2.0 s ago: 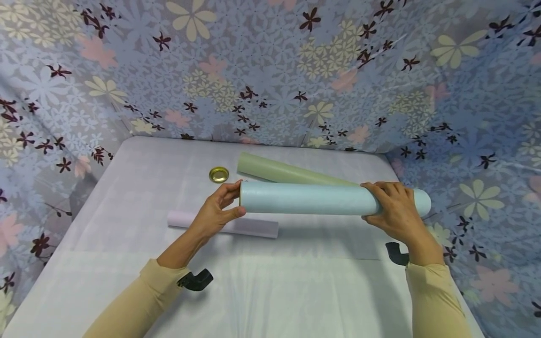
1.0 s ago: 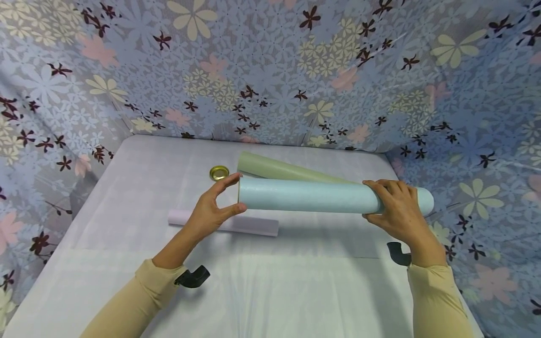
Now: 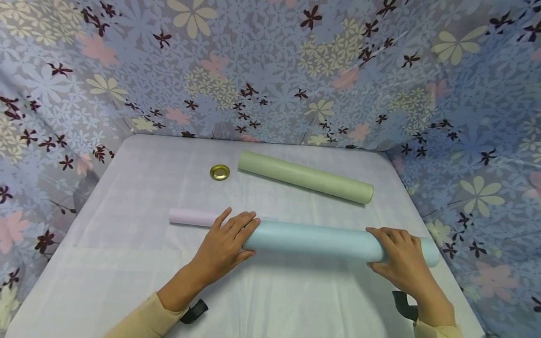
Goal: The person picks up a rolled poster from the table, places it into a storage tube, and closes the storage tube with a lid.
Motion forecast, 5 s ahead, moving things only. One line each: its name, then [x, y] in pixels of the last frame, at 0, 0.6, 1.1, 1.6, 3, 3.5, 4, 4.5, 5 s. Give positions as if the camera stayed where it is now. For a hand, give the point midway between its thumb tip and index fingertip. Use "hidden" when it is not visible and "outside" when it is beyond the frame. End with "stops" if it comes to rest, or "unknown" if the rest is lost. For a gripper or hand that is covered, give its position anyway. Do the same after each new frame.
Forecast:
light blue storage tube: [338, 243] [335, 258] stops
left hand: [264, 237] [265, 251] [267, 253] [267, 253] [264, 249] [243, 223] [216, 202] [213, 207] [210, 214]
right hand: [373, 246] [369, 257] [368, 257] [367, 257] [365, 252] [366, 216] [358, 173] [352, 164] [346, 173]

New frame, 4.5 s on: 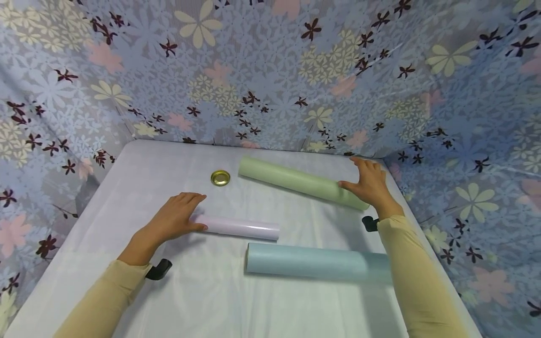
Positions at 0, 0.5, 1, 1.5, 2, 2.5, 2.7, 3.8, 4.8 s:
left hand: [214, 211] [211, 218] [209, 220] [208, 222] [208, 223] [208, 225] [208, 225] [206, 224] [202, 220]
right hand: [350, 170] [345, 179] [338, 186] [335, 189] [336, 191] [336, 192] [336, 192] [337, 193] [344, 189]

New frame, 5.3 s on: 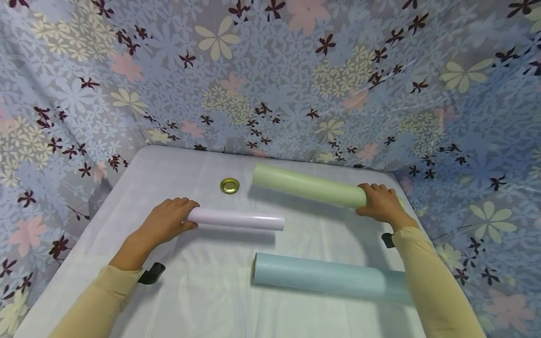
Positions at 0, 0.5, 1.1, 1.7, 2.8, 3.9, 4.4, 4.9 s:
light green storage tube: [327, 191] [342, 192] [353, 194] [357, 195] [352, 195] [345, 196] [342, 197] [338, 197]
lilac rolled poster: [225, 218] [212, 206] [195, 196] [192, 186] [199, 182] [207, 186] [215, 188] [222, 187]
left hand: [205, 217] [192, 207] [176, 200] [173, 192] [178, 188] [184, 188] [191, 189] [197, 188]
right hand: [363, 198] [379, 201] [390, 204] [397, 203] [393, 202] [387, 202] [383, 202] [380, 201]

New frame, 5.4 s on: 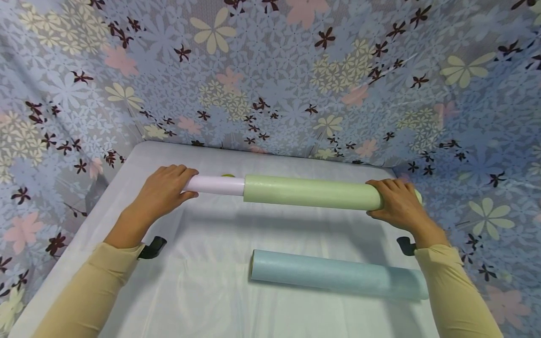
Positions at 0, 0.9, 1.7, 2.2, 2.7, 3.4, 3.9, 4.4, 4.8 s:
light green storage tube: [332, 194] [324, 193] [320, 193] [318, 193] [318, 194] [319, 194] [321, 194] stops
lilac rolled poster: [230, 186] [248, 188] [255, 189] [258, 190] [260, 190] stops
left hand: [205, 185] [223, 187] [230, 190] [233, 191] [236, 192] [237, 192] [227, 191] [217, 190] [213, 190]
right hand: [374, 198] [366, 196] [361, 197] [360, 197] [360, 197] [361, 197] stops

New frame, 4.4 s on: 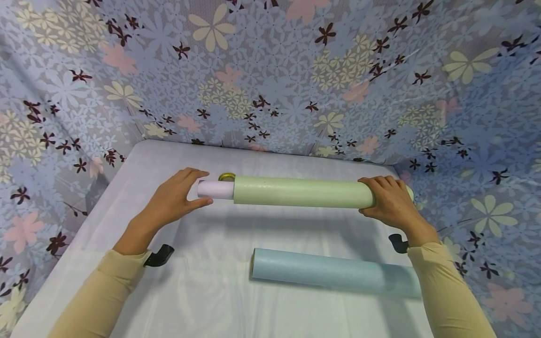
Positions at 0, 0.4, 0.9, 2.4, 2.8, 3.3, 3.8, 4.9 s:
lilac rolled poster: [265, 191] [265, 191] [265, 192] [269, 193] [277, 194] [285, 194] [293, 195] hidden
left hand: [217, 189] [213, 189] [211, 188] [216, 190] [222, 189] [229, 191] [236, 191] [241, 191]

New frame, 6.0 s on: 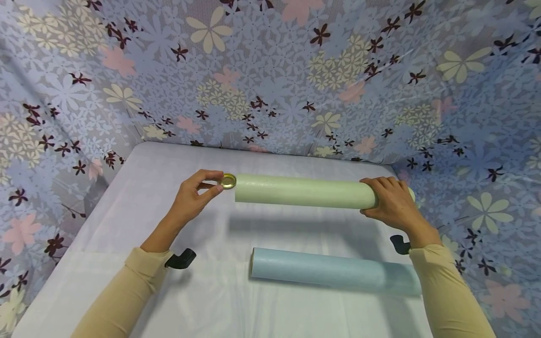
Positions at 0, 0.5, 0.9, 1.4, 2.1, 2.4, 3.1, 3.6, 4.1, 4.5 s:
light green storage tube: [325, 192] [329, 193] [331, 194] stops
right hand: [367, 196] [371, 198] [374, 199] stops

